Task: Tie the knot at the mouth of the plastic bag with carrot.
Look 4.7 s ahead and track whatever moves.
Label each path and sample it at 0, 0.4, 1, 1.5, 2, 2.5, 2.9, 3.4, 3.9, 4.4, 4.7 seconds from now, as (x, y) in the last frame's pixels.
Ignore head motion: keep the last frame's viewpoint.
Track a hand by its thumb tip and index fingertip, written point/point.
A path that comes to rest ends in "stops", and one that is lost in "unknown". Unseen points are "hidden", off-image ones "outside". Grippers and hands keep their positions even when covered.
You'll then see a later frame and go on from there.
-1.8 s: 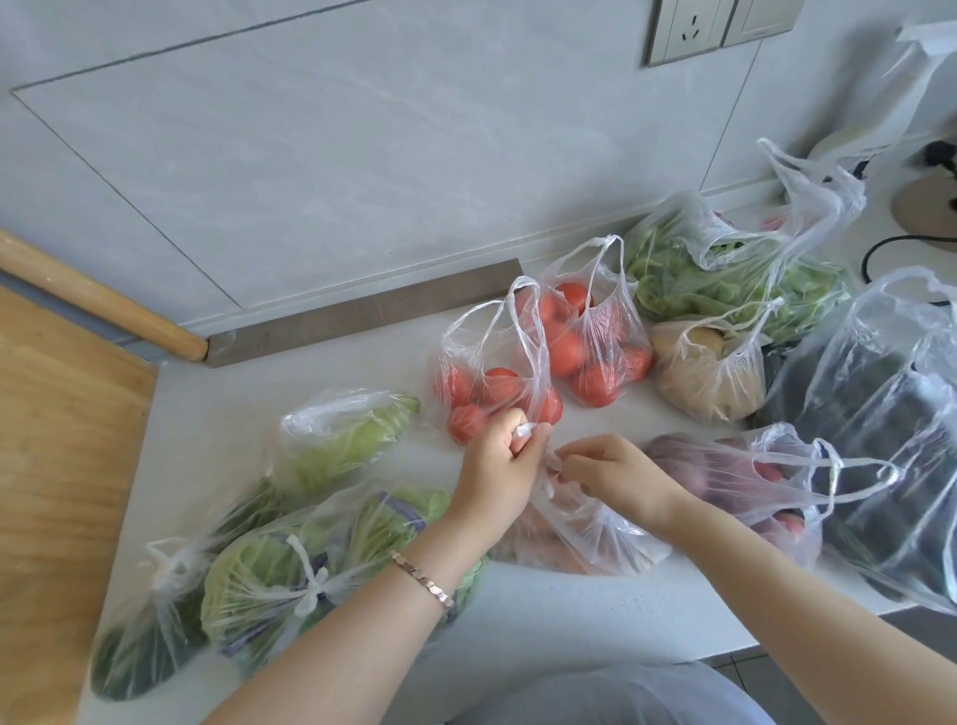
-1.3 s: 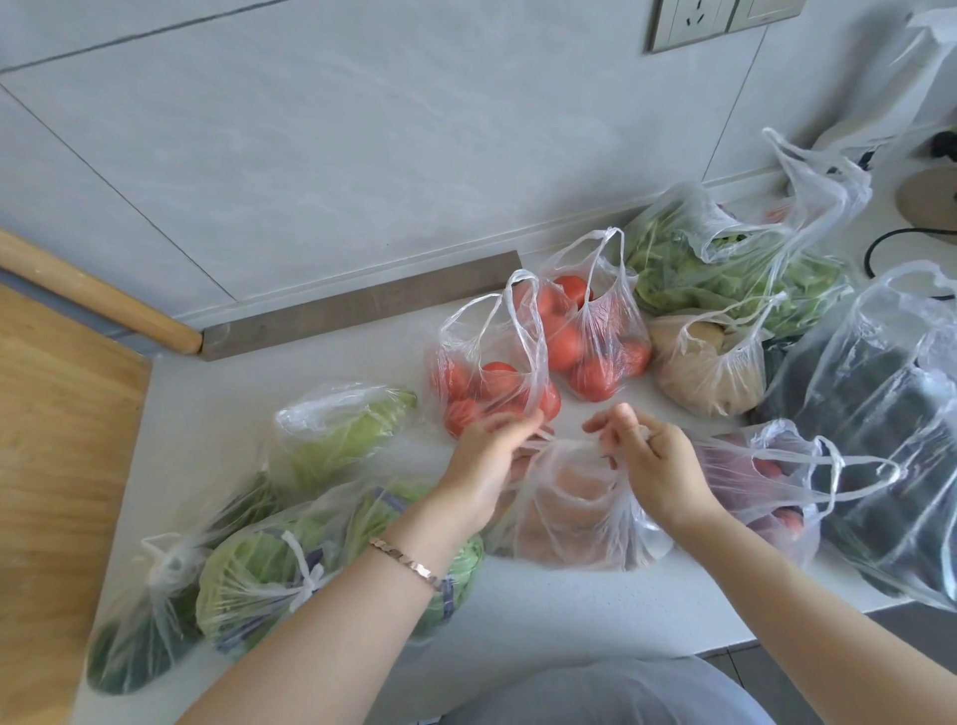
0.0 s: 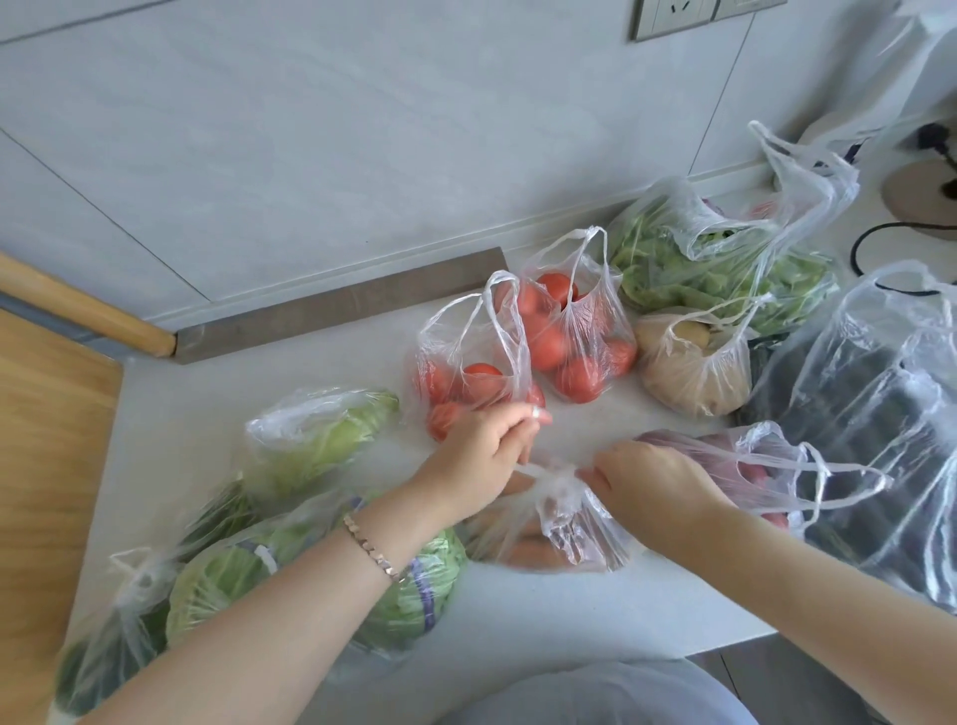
clear plastic bag of carrots: (547, 526) (555, 527) (538, 549) (547, 531) (553, 540) (551, 537) (546, 540) (540, 547) (545, 541) (550, 550) (547, 550)
left hand: (531, 418)/(552, 422) (510, 481)/(493, 492) (560, 453)/(539, 467) (528, 459)/(537, 450) (541, 460)/(552, 430) (559, 474)/(558, 480) (540, 468)/(544, 491) (548, 483)/(537, 509) (548, 470)/(543, 490) (545, 481)/(550, 479) (537, 482)/(546, 489)
right hand: (576, 457)/(600, 489) (618, 489)/(661, 529) (527, 487)/(522, 506) (565, 457)/(548, 469) (560, 455)/(548, 477) (572, 459)/(558, 475) (543, 469)/(578, 441) (550, 490)/(532, 485) (550, 484)/(539, 472) (547, 518)/(540, 503) (555, 508)/(534, 498)

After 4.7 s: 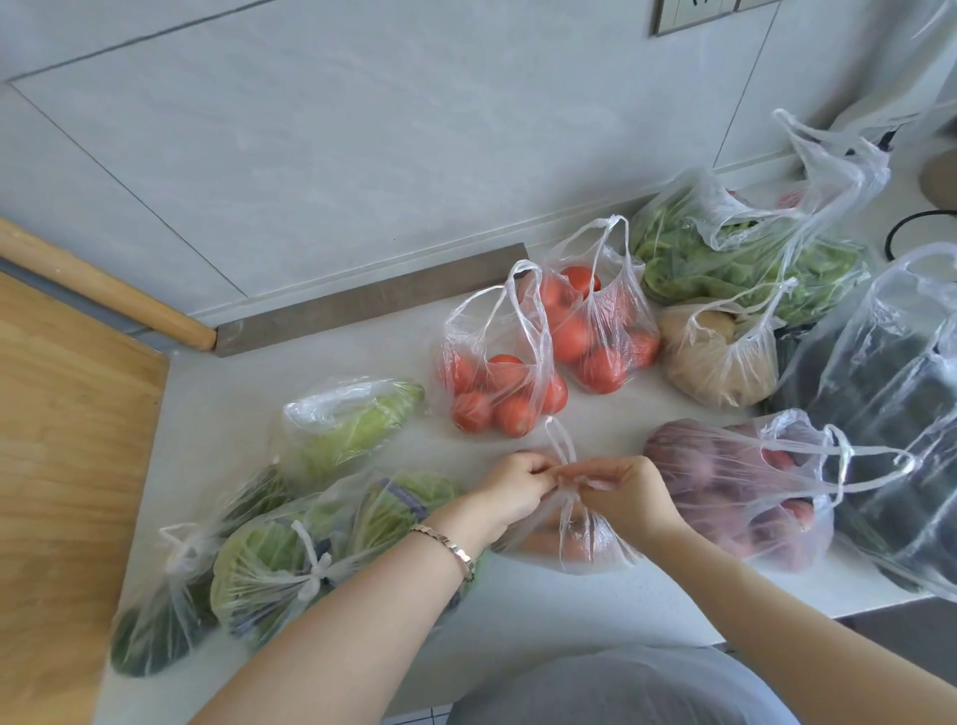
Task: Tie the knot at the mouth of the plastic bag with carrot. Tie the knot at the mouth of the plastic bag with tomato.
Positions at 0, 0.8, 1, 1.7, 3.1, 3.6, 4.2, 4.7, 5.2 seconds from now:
clear plastic bag of carrots: (568, 532) (558, 524) (562, 522) (566, 507) stops
clear plastic bag of small tomatoes: (499, 377) (499, 377) (499, 377) (500, 382) (504, 398) (524, 401) (509, 409) (506, 399) (507, 387)
left hand: (559, 467)/(568, 474) (544, 455)/(545, 468) (530, 475)/(525, 488) (490, 323)/(483, 319) (471, 336)/(477, 335) (506, 341)/(475, 347) (464, 346)/(442, 361) (443, 340)/(438, 348) (444, 327)/(447, 328)
right hand: (577, 493)/(556, 480) (588, 494)/(592, 513) (590, 518)/(599, 541) (509, 302)/(512, 320) (477, 324)/(475, 347) (520, 324)/(521, 357) (484, 378)/(460, 360) (538, 338)/(531, 357) (547, 317)/(532, 328)

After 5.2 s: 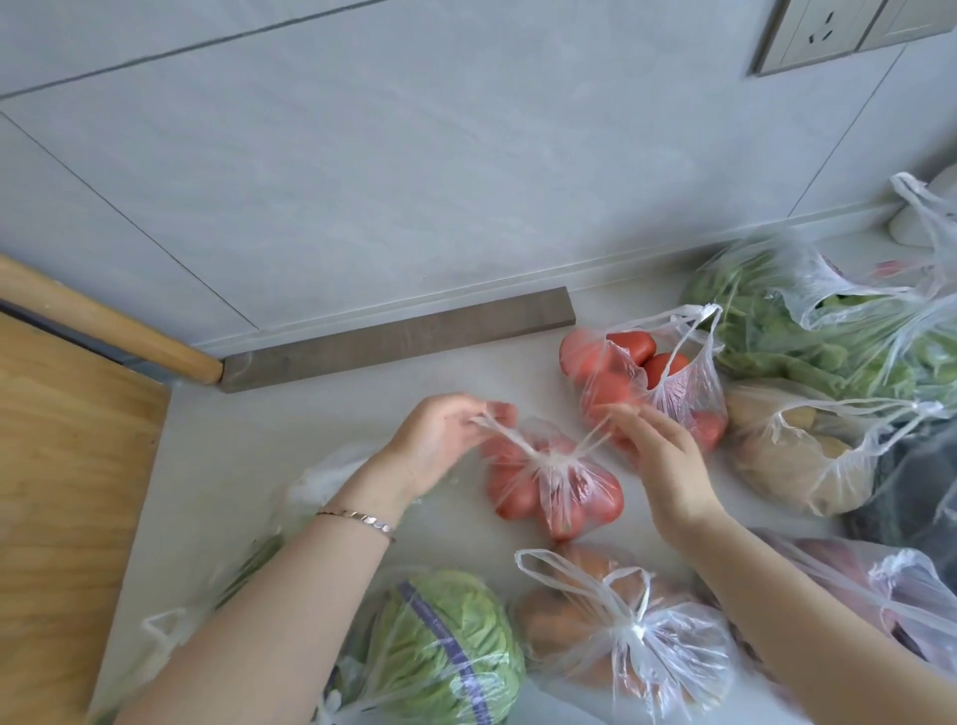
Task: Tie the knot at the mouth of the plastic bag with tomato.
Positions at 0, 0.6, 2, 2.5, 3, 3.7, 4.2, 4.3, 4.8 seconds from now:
clear plastic bag of small tomatoes: (553, 481) (562, 494) (567, 505) (556, 506) (556, 504) (530, 526) (540, 524) (540, 525) (531, 521)
left hand: (485, 408)/(490, 415) (557, 426)/(567, 433) (542, 467)/(542, 454) (558, 442)/(563, 439) (547, 442)/(545, 459) (534, 469)/(539, 478) (533, 467)/(532, 467) (533, 469)/(540, 475) (528, 471)/(532, 485)
right hand: (610, 410)/(594, 425) (577, 437)/(576, 419) (553, 438)/(549, 466) (570, 435)/(566, 464) (556, 436)/(563, 440) (533, 472)/(529, 472) (545, 498)/(536, 483) (539, 499)/(529, 477) (544, 503)/(541, 514)

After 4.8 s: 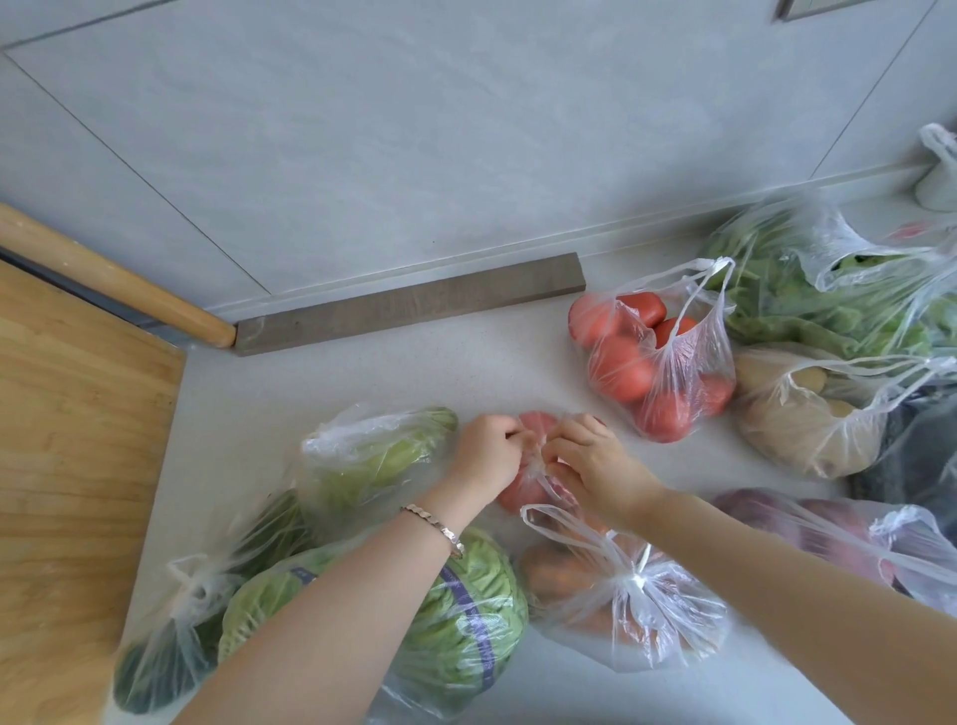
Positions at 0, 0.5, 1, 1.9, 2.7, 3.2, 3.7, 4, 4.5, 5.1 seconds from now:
clear plastic bag of large tomatoes: (652, 357) (652, 357) (674, 373) (697, 422) (730, 505) (715, 487) (714, 475) (710, 478) (700, 478) (697, 483)
left hand: (534, 430)/(538, 444) (499, 401)/(494, 422) (677, 308)/(670, 290) (724, 298)/(742, 313) (712, 419)/(729, 373) (714, 422)/(713, 401) (694, 381)/(716, 367) (700, 402)/(706, 384) (726, 407)/(694, 376) (719, 411)/(714, 385)
right hand: (549, 459)/(547, 470) (598, 465)/(597, 469) (708, 300)/(738, 277) (811, 291)/(865, 349) (813, 333)/(836, 385) (780, 391)/(785, 421) (755, 373)/(730, 390) (774, 339)/(773, 409) (721, 369)/(696, 378) (714, 398)/(689, 424)

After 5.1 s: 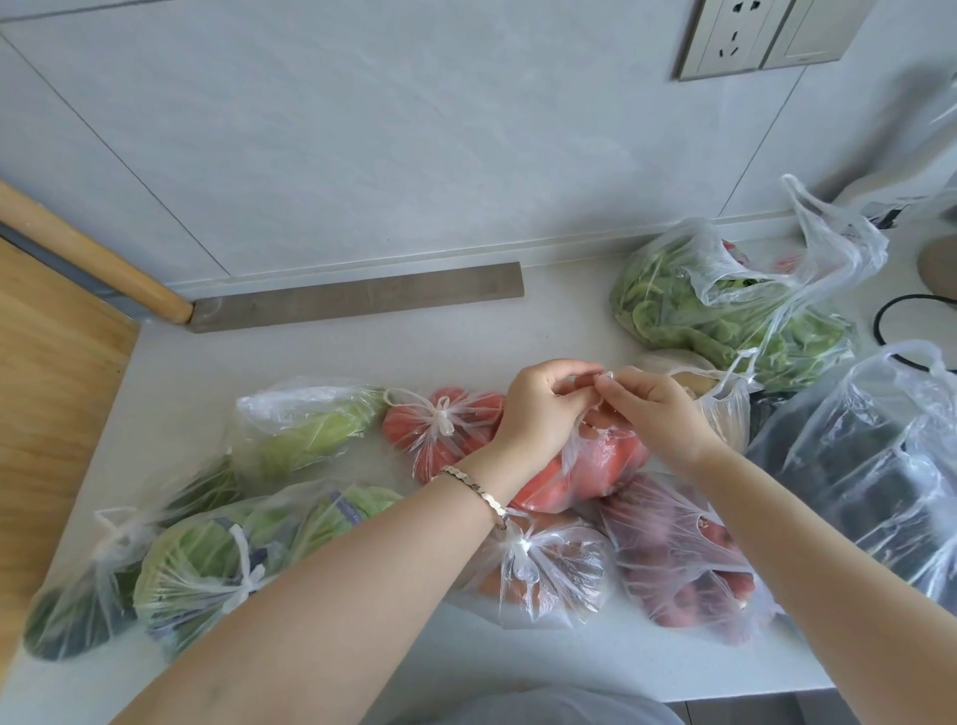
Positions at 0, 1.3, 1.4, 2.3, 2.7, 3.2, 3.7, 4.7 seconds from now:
clear plastic bag of large tomatoes: (588, 457) (583, 457) (582, 457) (577, 451) (568, 452) (582, 460) (570, 462) (570, 462)
left hand: (598, 389)/(599, 369) (606, 398)/(607, 397) (598, 392)/(599, 389) (585, 384)/(577, 404) (510, 415)/(489, 427) (605, 404)/(607, 399) (570, 376)/(576, 371) (587, 426)/(576, 438)
right hand: (595, 377)/(574, 398) (629, 349)/(614, 369) (626, 350)/(611, 372) (647, 358)/(631, 391) (665, 438)/(655, 453) (624, 354)/(606, 375) (584, 404)/(580, 429) (595, 406)/(589, 434)

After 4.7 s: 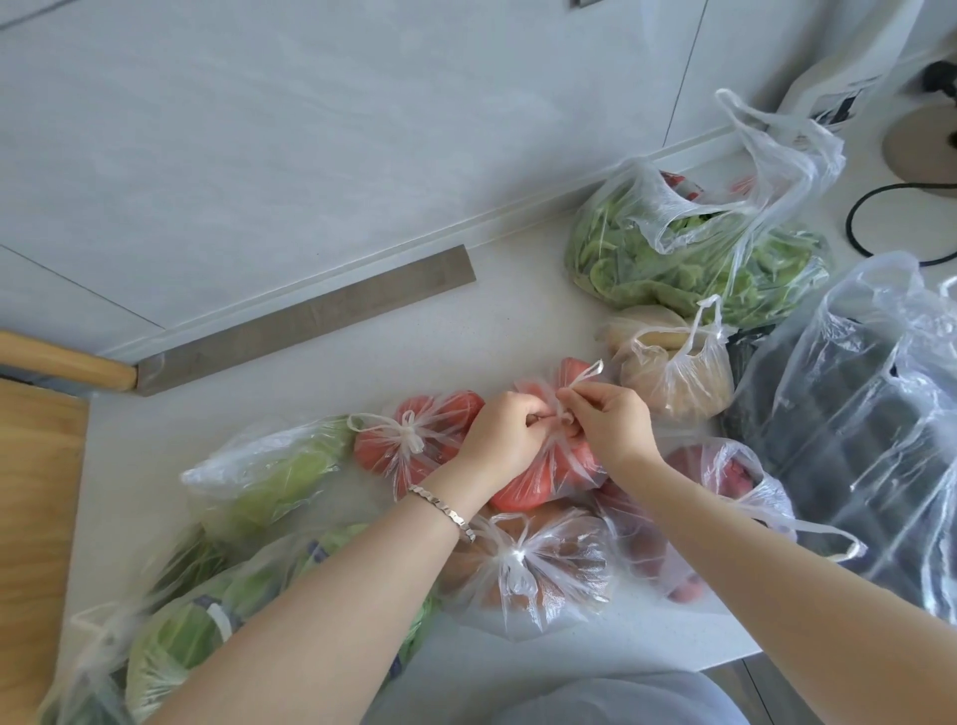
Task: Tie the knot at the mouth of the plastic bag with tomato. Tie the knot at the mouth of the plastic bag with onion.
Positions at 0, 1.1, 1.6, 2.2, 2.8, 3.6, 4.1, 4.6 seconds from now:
clear plastic bag of large tomatoes: (553, 450) (557, 452) (545, 445) (565, 445) (602, 459) stops
clear plastic bag of red onions: (691, 520) (691, 520) (691, 520) (691, 520) (733, 549) (756, 559) (741, 549) (758, 560)
left hand: (558, 415)/(551, 428) (551, 410)/(551, 416) (536, 414)/(538, 420) (589, 431)/(602, 413) (741, 507)/(726, 499) (757, 509)/(731, 523) (688, 427)/(721, 445) (743, 475)/(752, 436)
right hand: (564, 391)/(563, 422) (556, 418)/(552, 413) (562, 440)/(563, 437) (630, 455)/(625, 436) (784, 490)/(797, 498) (798, 487)/(803, 489) (773, 539)/(757, 545) (753, 437)/(761, 449)

